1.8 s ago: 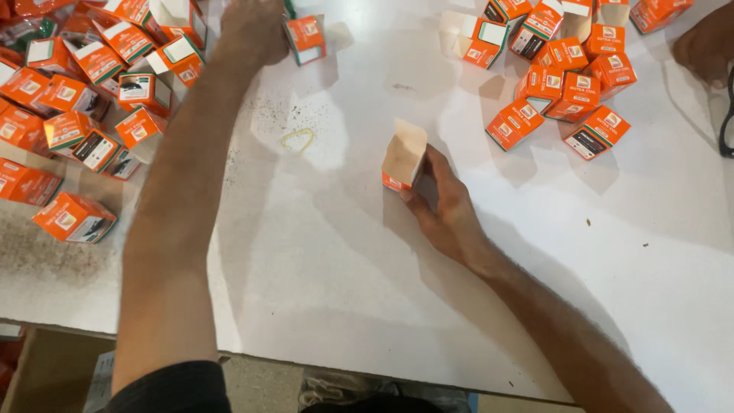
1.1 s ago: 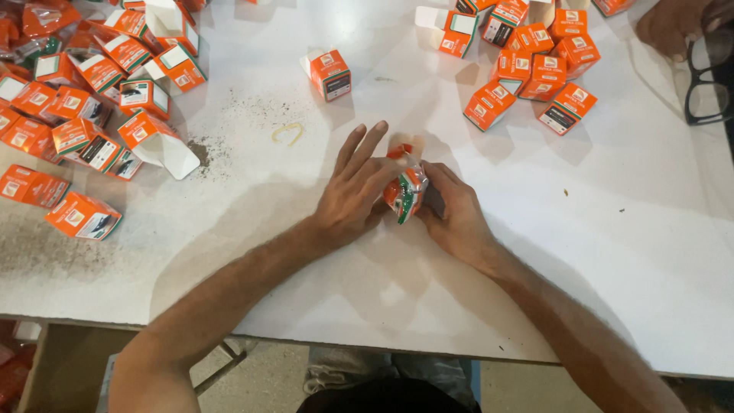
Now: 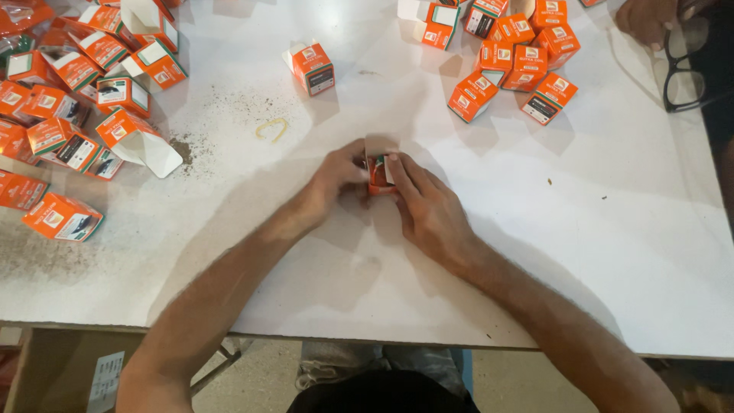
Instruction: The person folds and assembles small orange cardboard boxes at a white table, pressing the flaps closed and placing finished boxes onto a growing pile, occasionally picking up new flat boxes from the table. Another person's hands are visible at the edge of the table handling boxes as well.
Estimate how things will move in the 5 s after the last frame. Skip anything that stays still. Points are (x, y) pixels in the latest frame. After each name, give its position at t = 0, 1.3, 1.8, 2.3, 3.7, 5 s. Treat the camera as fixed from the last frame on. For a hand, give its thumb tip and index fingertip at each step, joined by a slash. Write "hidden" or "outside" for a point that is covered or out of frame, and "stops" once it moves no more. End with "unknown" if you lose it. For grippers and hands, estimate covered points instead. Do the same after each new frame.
small orange cardboard box: (382, 172) (440, 124) (469, 86) stops
small orange cardboard box: (312, 69) (312, 69) (416, 116) (398, 125) (386, 163) (386, 171)
left hand: (370, 171)/(385, 162) (368, 166)/(364, 130) (337, 82)/(361, 37) unknown
right hand: (399, 197)/(396, 156) (434, 162)/(448, 126) (414, 154)/(430, 109) (403, 174)/(417, 129) (397, 192)/(391, 155) (395, 190)/(395, 162)

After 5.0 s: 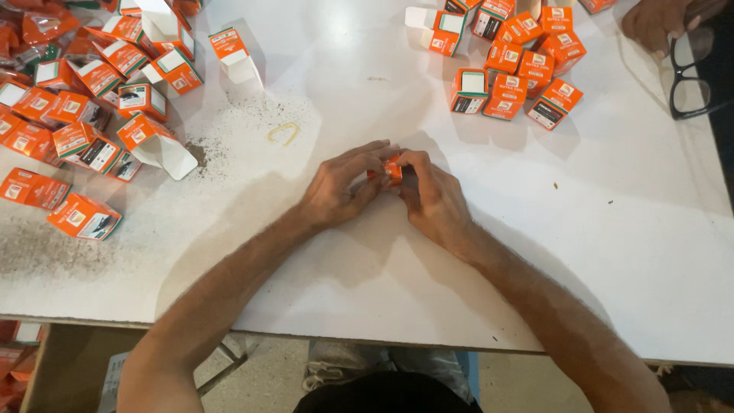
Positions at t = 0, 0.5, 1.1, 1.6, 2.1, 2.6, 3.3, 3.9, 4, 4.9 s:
small orange cardboard box: (390, 170) (386, 169) (438, 54) stops
small orange cardboard box: (234, 53) (234, 53) (363, 114) (361, 119) (397, 151) (391, 164) (385, 169) (388, 177) (389, 174) (456, 90)
orange and green plastic pouch: hidden hidden hidden hidden (369, 149) (396, 169) (381, 172) hidden hidden hidden
left hand: (379, 182)/(379, 173) (374, 204)/(390, 183) (359, 107)/(364, 98) (229, 13)/outside (360, 163)/(350, 155) (393, 181)/(391, 167) (364, 159)/(383, 157) (384, 186)/(388, 170) (386, 186)/(385, 175) outside
right hand: (399, 189)/(399, 161) (391, 194)/(389, 169) (375, 158)/(398, 96) (366, 152)/(377, 107) (393, 182)/(401, 150) (390, 196)/(400, 156) (398, 199)/(390, 161) (396, 196)/(412, 168) (396, 196)/(409, 166) (424, 170)/(443, 112)

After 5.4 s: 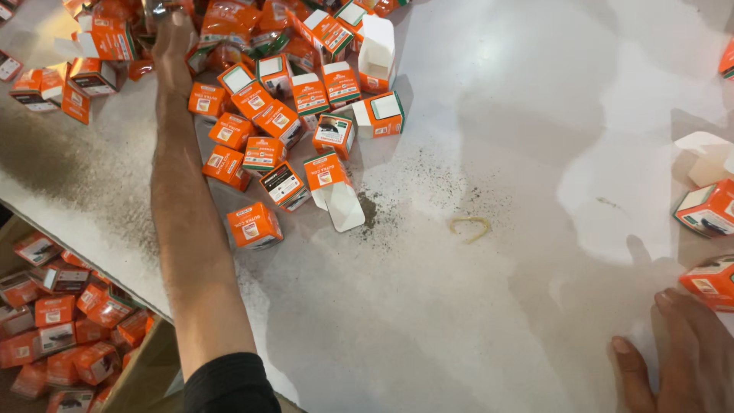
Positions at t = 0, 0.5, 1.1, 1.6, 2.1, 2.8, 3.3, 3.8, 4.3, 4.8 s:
small orange cardboard box: (330, 184) (330, 184) (330, 184) (611, 392) outside outside outside outside outside outside
small orange cardboard box: (341, 86) (341, 86) (341, 86) (341, 86) (341, 86) (469, 144) (501, 191) stops
small orange cardboard box: (378, 115) (378, 115) (378, 115) (378, 115) (378, 115) (450, 181) outside outside (578, 378) (585, 338)
small orange cardboard box: hidden (359, 49) (355, 85) stops
small orange cardboard box: (253, 226) (253, 226) (293, 269) hidden hidden hidden hidden hidden hidden hidden
small orange cardboard box: (228, 168) (299, 190) (278, 195) (405, 263) hidden hidden hidden hidden hidden hidden
small orange cardboard box: (284, 186) (284, 186) (353, 274) outside hidden hidden hidden hidden hidden hidden
small orange cardboard box: (264, 155) (264, 155) (346, 238) hidden hidden hidden hidden hidden hidden hidden
small orange cardboard box: (334, 134) (413, 143) (411, 153) (411, 153) (411, 153) (414, 185) (548, 317) hidden hidden hidden
small orange cardboard box: (274, 73) (425, 86) (433, 89) (433, 89) hidden hidden hidden hidden hidden hidden
small orange cardboard box: (376, 57) (509, 109) (517, 121) stops
orange and green plastic pouch: hidden (388, 98) (388, 98) (388, 98) (376, 109) (359, 126) (370, 139) stops
left hand: outside (348, 40)/(357, 14) (345, 307)/(290, 219) outside/(453, 300) unknown
right hand: (621, 339)/(669, 312) (493, 342)/(529, 292) (277, 205)/(279, 164) (437, 293)/(439, 248) (627, 374)/(668, 314) outside/(698, 403) outside outside outside outside

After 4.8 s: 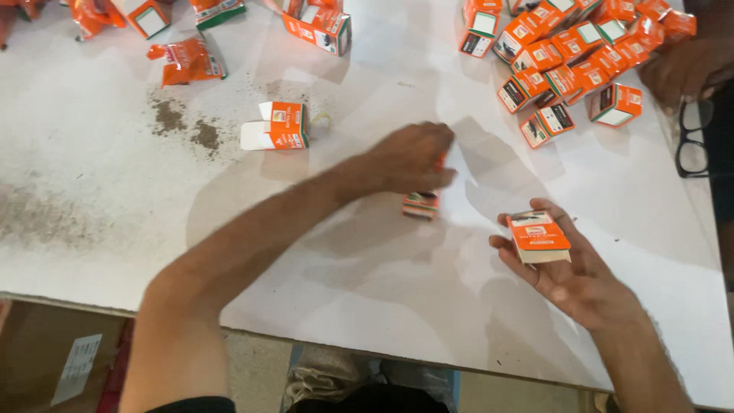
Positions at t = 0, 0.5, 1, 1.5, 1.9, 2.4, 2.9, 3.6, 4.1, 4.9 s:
small orange cardboard box: (539, 237) (432, 199) (449, 217) (435, 186) (417, 201) (420, 208) (423, 200) (412, 204) (413, 205) (421, 210)
small orange cardboard box: (422, 197) (155, 143) stops
small orange cardboard box: (146, 16) (146, 16) (233, 49) (311, 78) stops
small orange cardboard box: (319, 28) (319, 28) (319, 28) (410, 88) stops
orange and green plastic pouch: (187, 61) (187, 61) (187, 61) (187, 61) (187, 61) (335, 175) (423, 205) (411, 201) hidden hidden
right hand: (559, 283)/(532, 202) (429, 229)/(439, 188) (435, 237)/(446, 195) (433, 215)/(440, 178) (415, 224)/(425, 182) (415, 235)/(423, 204) (416, 235)/(430, 192) (422, 230)/(430, 190) (421, 229)/(426, 199) (422, 231)/(428, 205)

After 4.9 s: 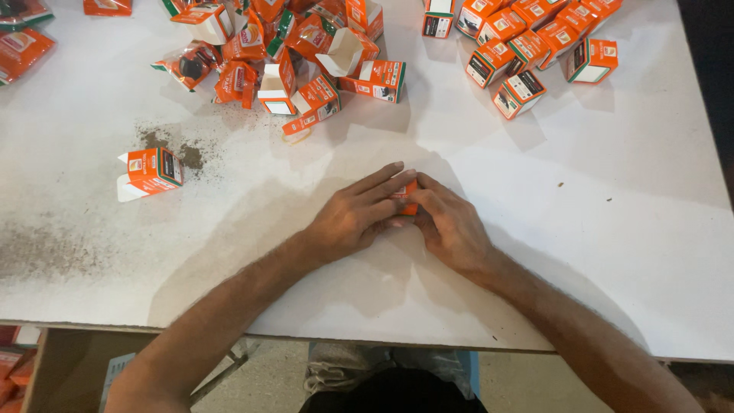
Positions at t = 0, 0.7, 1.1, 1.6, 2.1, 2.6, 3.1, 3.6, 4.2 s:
small orange cardboard box: (405, 197) (408, 202) (405, 201) (401, 208) (404, 202) (472, 89) stops
small orange cardboard box: (314, 102) (314, 102) (314, 102) (314, 102) (314, 102) (314, 102) (401, 171) stops
orange and green plastic pouch: (236, 83) (236, 83) (236, 83) (236, 83) (236, 83) (236, 83) (243, 76) (339, 181) (398, 179)
left hand: (399, 220)/(400, 204) (395, 217)/(403, 201) (393, 217)/(393, 206) (388, 227)/(398, 205) (393, 223)/(396, 208) (315, 136)/(295, 93) (250, 87)/(249, 50) (338, 189)/(327, 165) (392, 180)/(396, 166)
right hand: (412, 218)/(410, 191) (411, 220)/(411, 192) (412, 219)/(408, 190) (413, 218)/(410, 192) (408, 222)/(407, 181) (422, 177)/(444, 119) (389, 192)/(406, 148) (391, 205)/(396, 167) (389, 205)/(401, 164)

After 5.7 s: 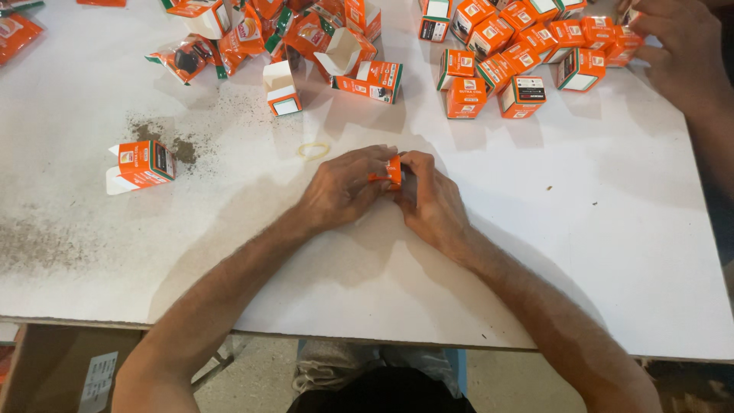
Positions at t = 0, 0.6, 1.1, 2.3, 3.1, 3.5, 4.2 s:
small orange cardboard box: (389, 173) (477, 120) (472, 126) stops
small orange cardboard box: (281, 91) (276, 90) (390, 159) (390, 169) (385, 170) (387, 174) (392, 175)
orange and green plastic pouch: (309, 34) (309, 34) (317, 31) (387, 179) (380, 170) hidden hidden
left hand: (386, 188)/(388, 173) (301, 116)/(285, 78) (306, 72)/(320, 16) (378, 192)/(382, 173) (364, 166)/(380, 162) (377, 166)/(385, 149) (379, 201)/(380, 194)
right hand: (397, 197)/(407, 160) (412, 170)/(436, 117) (385, 192)/(399, 144) (388, 204)/(399, 157) (389, 199)/(392, 166) (391, 199)/(397, 169) (392, 204)/(400, 155)

